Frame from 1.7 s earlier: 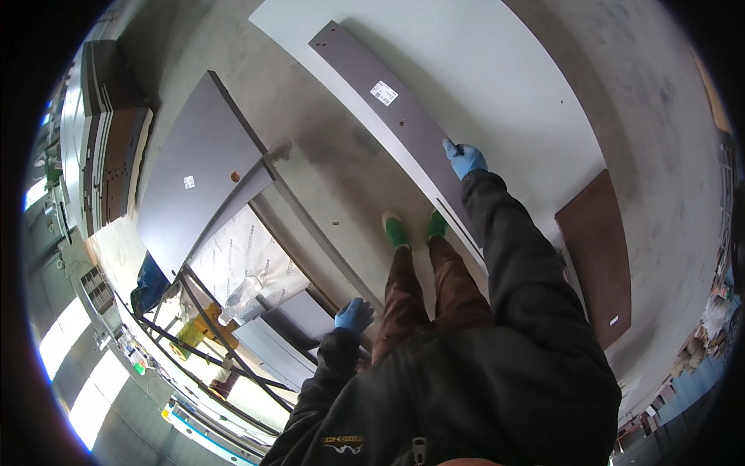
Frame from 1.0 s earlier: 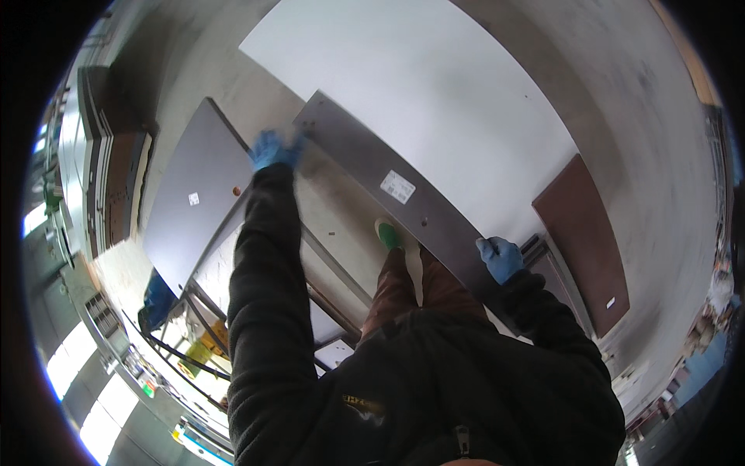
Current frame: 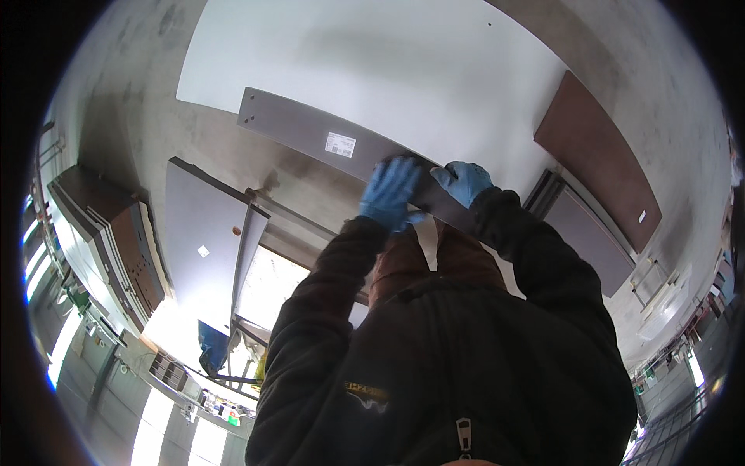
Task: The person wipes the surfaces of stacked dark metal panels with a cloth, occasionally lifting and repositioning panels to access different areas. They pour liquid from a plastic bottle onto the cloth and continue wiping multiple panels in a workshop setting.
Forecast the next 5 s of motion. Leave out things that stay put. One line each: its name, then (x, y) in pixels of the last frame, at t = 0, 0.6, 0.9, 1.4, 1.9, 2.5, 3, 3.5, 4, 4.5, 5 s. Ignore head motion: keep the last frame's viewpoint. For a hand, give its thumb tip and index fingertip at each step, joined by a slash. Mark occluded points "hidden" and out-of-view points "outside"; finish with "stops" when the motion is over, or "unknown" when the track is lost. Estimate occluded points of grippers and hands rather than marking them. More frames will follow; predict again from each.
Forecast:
narrow dark panel with label and holes: (388, 164) (379, 144) (367, 132) (362, 129) (358, 124) stops
tan cloth: hidden hidden hidden hidden hidden (411, 347) (411, 347) (412, 348) (411, 346) (452, 364) (500, 368)
left hand: (423, 211)/(418, 167) (341, 136)/(341, 131) (324, 130)/(321, 125) (325, 125)/(325, 120) (343, 192)/(348, 191) (409, 305)/(412, 301) (462, 332)/(462, 327) (505, 325)/(507, 318) (532, 337)/(533, 335) (535, 362)/(541, 361) (530, 366)/(529, 357)
right hand: (431, 170)/(447, 181) (421, 156)/(435, 165) (405, 140)/(417, 133) (414, 178)/(422, 136) (416, 171)/(421, 134) (447, 211)/(437, 191) (412, 313)/(400, 303) (425, 339)/(405, 344) (415, 344)/(406, 343) (462, 357)/(452, 362) (512, 363)/(501, 367)

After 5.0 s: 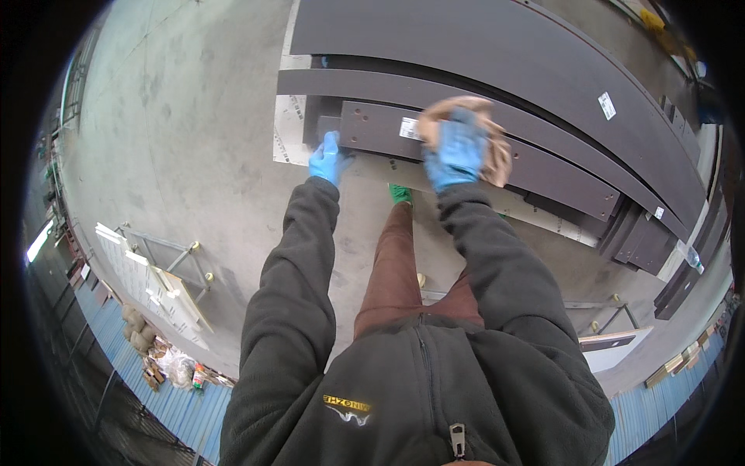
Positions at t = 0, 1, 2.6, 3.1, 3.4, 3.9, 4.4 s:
narrow dark panel with label and holes: (512, 163) (497, 159) (491, 156) (490, 155) (498, 161) stops
tan cloth: (468, 137) (441, 151) (404, 122) (387, 133) (457, 155) (591, 218) (470, 156)
left hand: (327, 133)/(335, 133) (340, 117)/(339, 121) (325, 118)/(342, 130) (331, 110)/(343, 121) (341, 112)/(340, 118) (337, 108)/(335, 115) (346, 107)/(337, 122)
right hand: (425, 144)/(448, 119) (431, 175)/(419, 158) (371, 147)/(371, 117) (369, 164)/(351, 145) (444, 178)/(431, 159) (584, 219)/(591, 207) (461, 163)/(470, 157)

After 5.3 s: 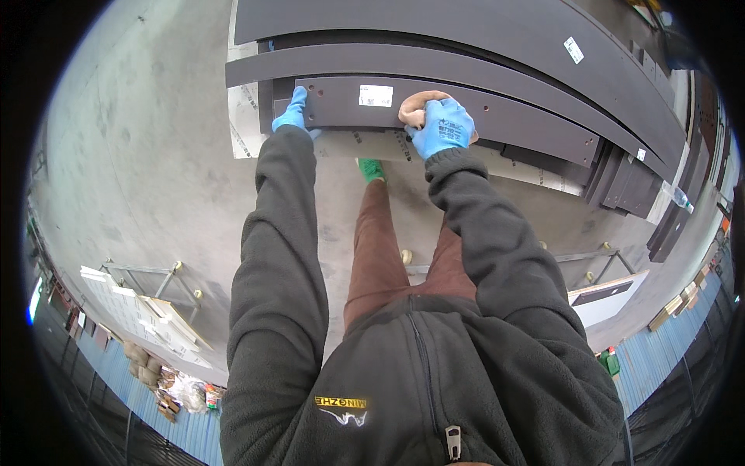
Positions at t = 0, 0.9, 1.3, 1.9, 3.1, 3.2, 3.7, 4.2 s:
narrow dark panel with label and holes: (475, 114) (451, 114) (454, 110) (471, 137) (428, 125) (427, 128) (420, 132) (410, 129)
tan cloth: (431, 113) (586, 175) (571, 168) (588, 200) (599, 167) (567, 142) (466, 117) (520, 123)
left hand: (303, 85)/(295, 109) (284, 89)/(284, 98) (280, 96)/(278, 108) (226, 112)/(263, 120) (260, 125)/(262, 108) (266, 119)/(267, 108) (267, 118)/(266, 115) (255, 117)/(255, 114)
right hand: (422, 124)/(432, 116) (577, 175)/(578, 168) (579, 154)/(579, 155) (586, 191)/(594, 174) (587, 161)/(590, 161) (554, 137)/(567, 135) (442, 136)/(446, 116) (494, 128)/(509, 108)

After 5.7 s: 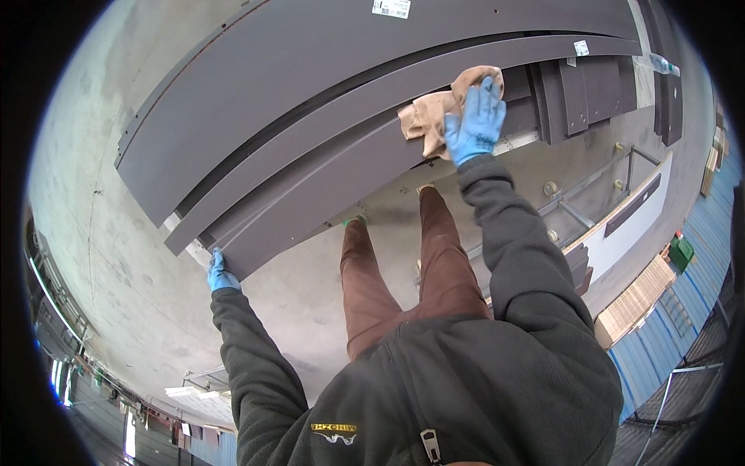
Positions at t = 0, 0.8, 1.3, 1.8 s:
tan cloth: (452, 111) (365, 145) (485, 99) (261, 237)
right hand: (439, 113)/(465, 82) (358, 176)/(355, 147) (476, 100)/(498, 80) (266, 262)/(249, 248)

